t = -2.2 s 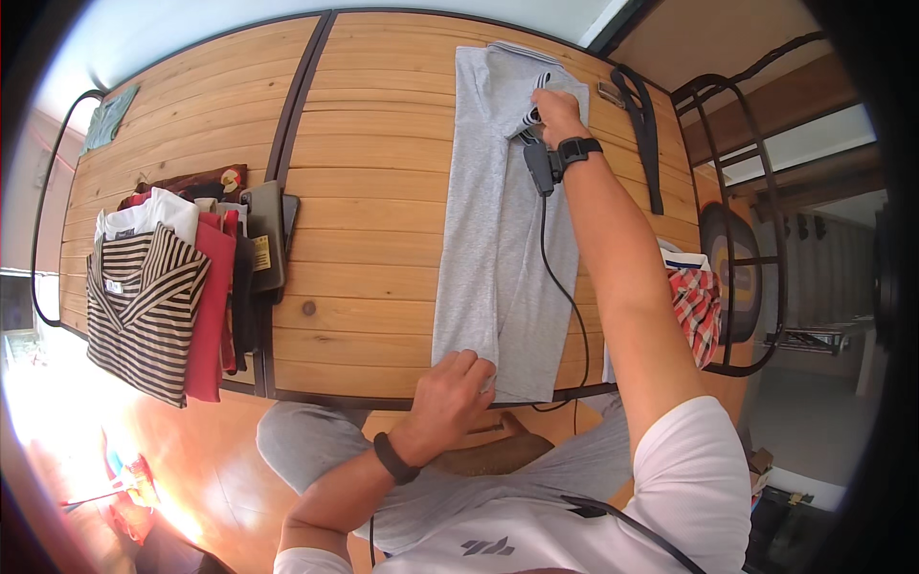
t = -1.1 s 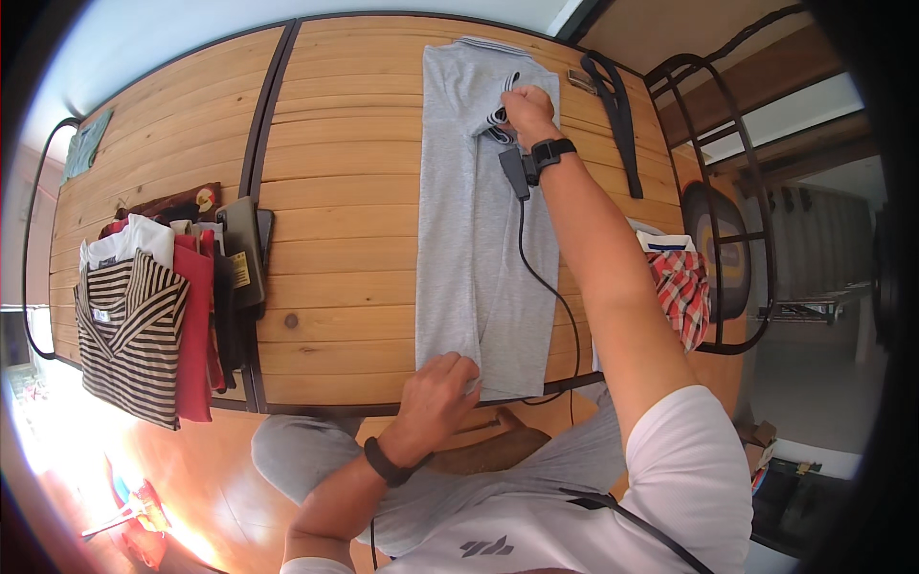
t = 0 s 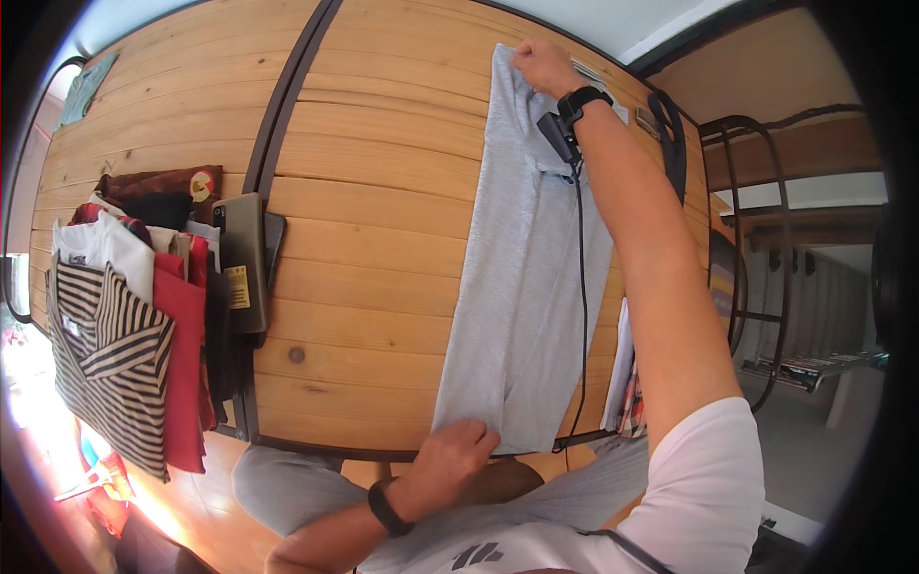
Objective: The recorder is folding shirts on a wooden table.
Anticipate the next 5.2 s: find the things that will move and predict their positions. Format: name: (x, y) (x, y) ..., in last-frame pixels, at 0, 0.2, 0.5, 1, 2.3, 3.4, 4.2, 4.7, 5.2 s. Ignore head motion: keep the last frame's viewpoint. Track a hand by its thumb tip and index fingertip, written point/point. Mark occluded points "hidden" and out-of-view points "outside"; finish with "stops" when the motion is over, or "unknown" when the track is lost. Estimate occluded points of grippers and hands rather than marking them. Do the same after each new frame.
gray polo shirt with striped collar: (534, 251) (535, 246) (528, 248) (537, 241) (552, 304) (556, 301) (554, 293) (556, 299) (553, 301)
left hand: (483, 459)/(487, 444) (485, 464)/(488, 453) (486, 464)/(487, 454) (477, 457)/(484, 445) (491, 426)/(482, 417) (539, 396)/(517, 375) (532, 396)/(517, 399) (518, 396)/(499, 391) (519, 401)/(502, 389)
right hand: (514, 59)/(515, 61) (507, 52)/(518, 64) (501, 40)/(512, 42) (498, 64)/(504, 56) (508, 435)/(516, 418) (535, 433)/(535, 431) (563, 422)/(572, 415) (558, 432)/(569, 428) (570, 417)/(582, 403)

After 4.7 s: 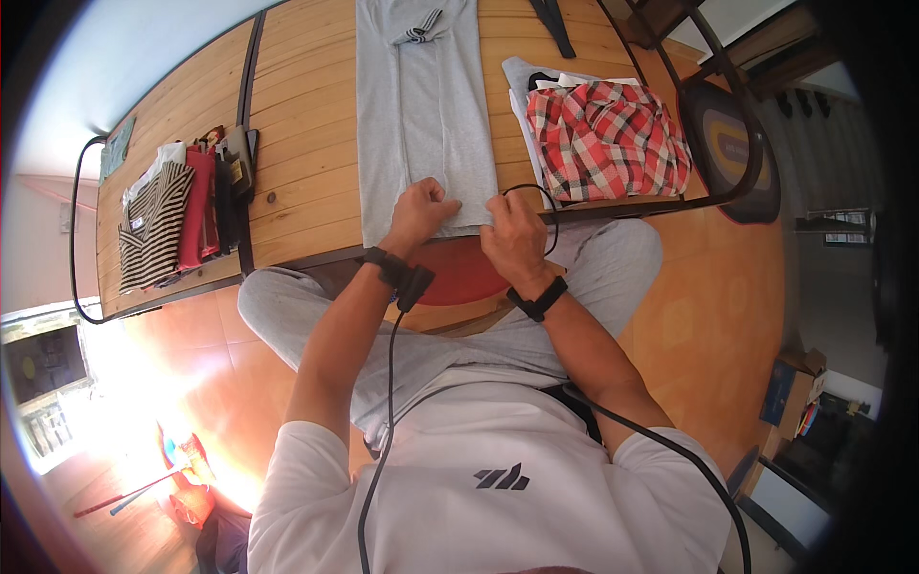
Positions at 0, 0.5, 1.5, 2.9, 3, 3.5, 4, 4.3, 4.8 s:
left hand: (454, 206)/(437, 207) (456, 210)/(436, 203) (449, 220)/(436, 206) (451, 225)/(434, 211) (450, 226)/(437, 210) (452, 229)/(438, 214) (454, 231)/(438, 217) (457, 234)/(441, 220) (443, 231)/(430, 202)
right hand: (491, 220)/(495, 210) (491, 199)/(497, 182) (486, 119)/(483, 112) (457, 109)/(470, 88) (465, 96)/(481, 80) (472, 75)/(486, 63) (467, 53)/(483, 43) (471, 47)/(488, 40) (468, 159)/(460, 121)

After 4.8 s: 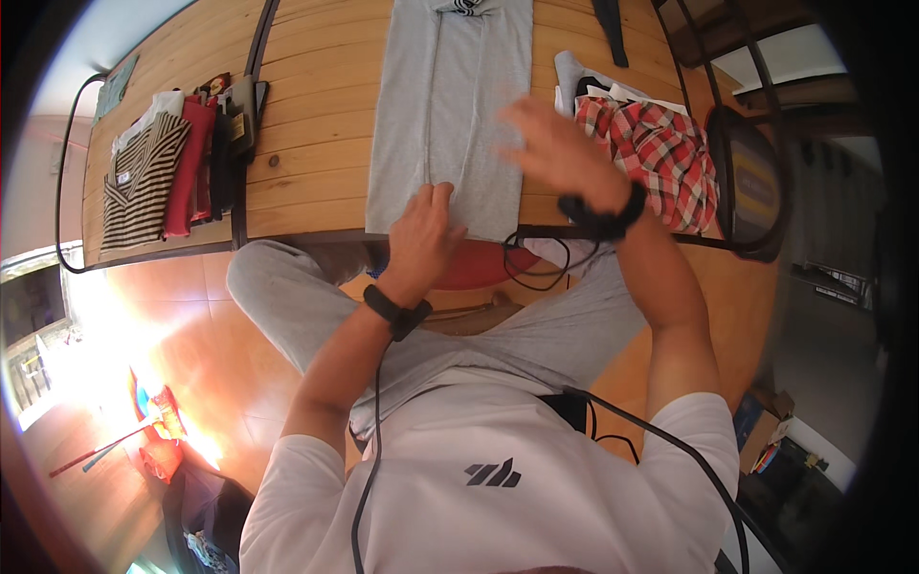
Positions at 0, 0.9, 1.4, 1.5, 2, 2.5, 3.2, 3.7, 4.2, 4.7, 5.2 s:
gray polo shirt with striped collar: (455, 83) (456, 84) (452, 84) (454, 89) (450, 92) (454, 103) (439, 119) (441, 109) stops
left hand: (460, 226)/(452, 194) (381, 240)/(383, 221) (375, 228)/(384, 218) (373, 233)/(387, 217) (380, 241)/(392, 224) (377, 249)/(384, 235) (375, 110)/(374, 103) (382, 101)/(383, 99) (383, 100)/(379, 104) (383, 113)/(356, 91) (417, 173)/(389, 126)
right hand: (503, 156)/(501, 111) (511, 227)/(506, 224) (511, 223)/(509, 216) (511, 221)/(510, 214) (516, 227)/(514, 219) (520, 242)/(520, 234) (509, 127)/(513, 122) (507, 104)/(512, 103) (517, 103)/(519, 105) (495, 133)/(503, 123) (495, 148)/(505, 130)

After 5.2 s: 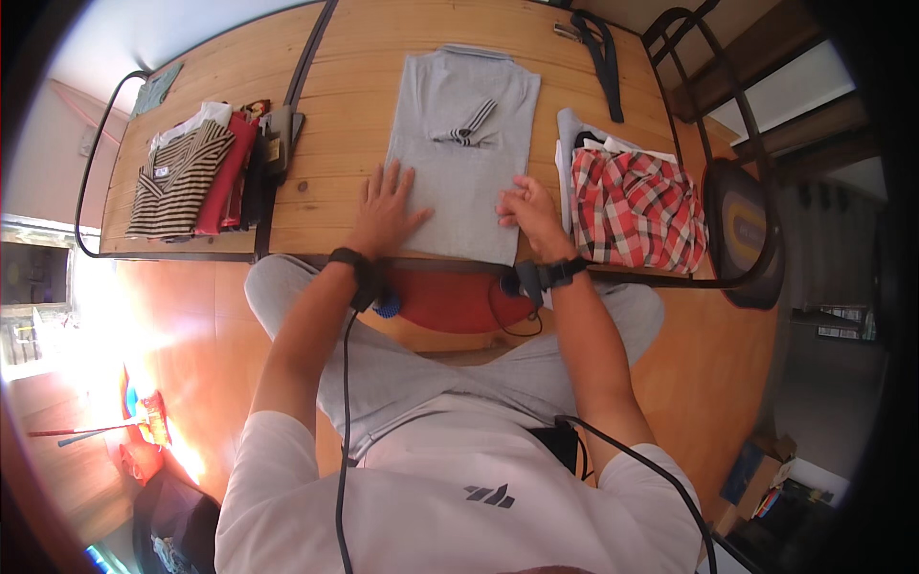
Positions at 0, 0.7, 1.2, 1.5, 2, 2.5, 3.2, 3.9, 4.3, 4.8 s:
left hand: (430, 212)/(409, 167) (429, 244)/(405, 191) (496, 321)/(503, 242) outside/(646, 539) outside/(657, 566) (392, 140)/(395, 143) (392, 149)/(388, 150) (440, 193)/(430, 156) (440, 195)/(425, 151) (404, 114)/(390, 104)
right hand: (501, 194)/(511, 179) (496, 225)/(497, 215) (498, 227)/(499, 218) (498, 226)/(498, 220) (493, 225)/(495, 217) (491, 227)/(490, 220) (496, 229)/(495, 222) (502, 178)/(504, 168) (508, 166)/(519, 156) (531, 103)/(541, 99)

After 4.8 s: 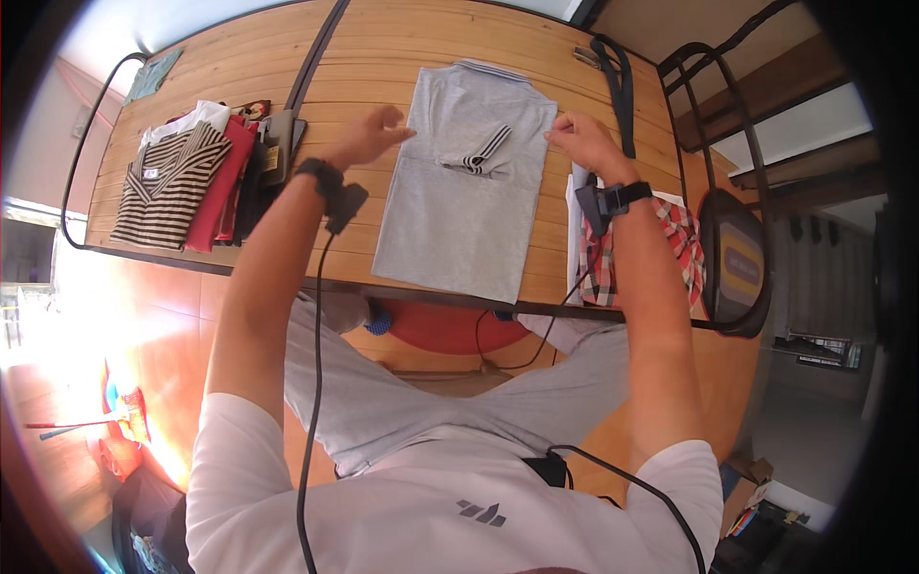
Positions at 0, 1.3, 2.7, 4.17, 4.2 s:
gray polo shirt with striped collar: (467, 181) (466, 182) (456, 228) (447, 222) (447, 222)
left hand: (414, 134)/(398, 119) (433, 80)/(422, 71) (378, 249)/(385, 236) (453, 314)/(467, 292) (452, 315)/(466, 293)
right hand: (547, 134)/(556, 129) (537, 102)/(549, 99) (518, 277)/(519, 268) (466, 166)/(463, 153) (466, 167)/(464, 153)

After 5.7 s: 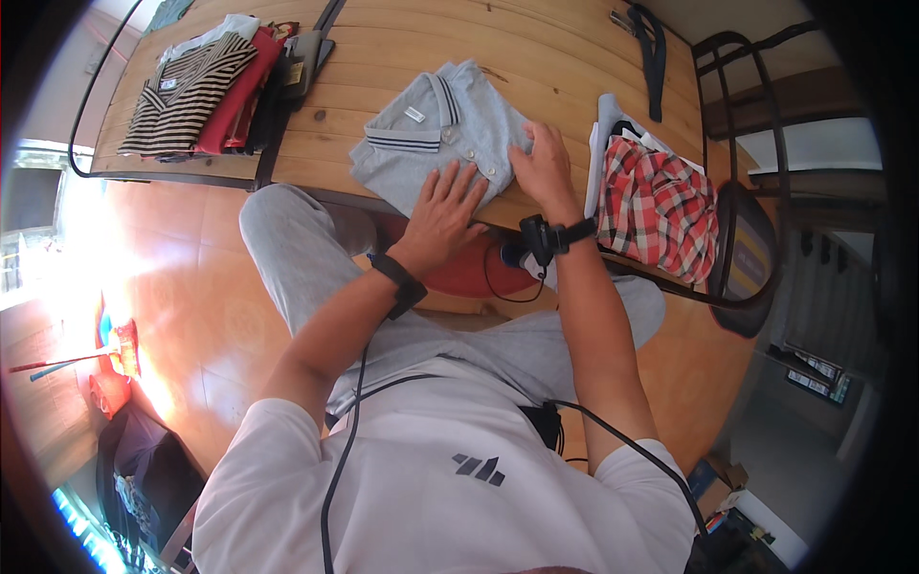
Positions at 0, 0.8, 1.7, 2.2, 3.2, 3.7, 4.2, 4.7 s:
left hand: (479, 225)/(485, 182) (408, 170)/(409, 136) (418, 156)/(375, 112) (449, 185)/(414, 135) (474, 248)/(466, 184) (462, 241)/(465, 182) (458, 237)/(465, 182) (461, 247)/(463, 183)
right hand: (513, 147)/(524, 129) (510, 181)/(530, 170) (500, 100)/(506, 86) (493, 148)/(493, 132) (482, 177)/(480, 161) (483, 174)/(481, 160) (481, 176)/(480, 162) (470, 194)/(473, 168)

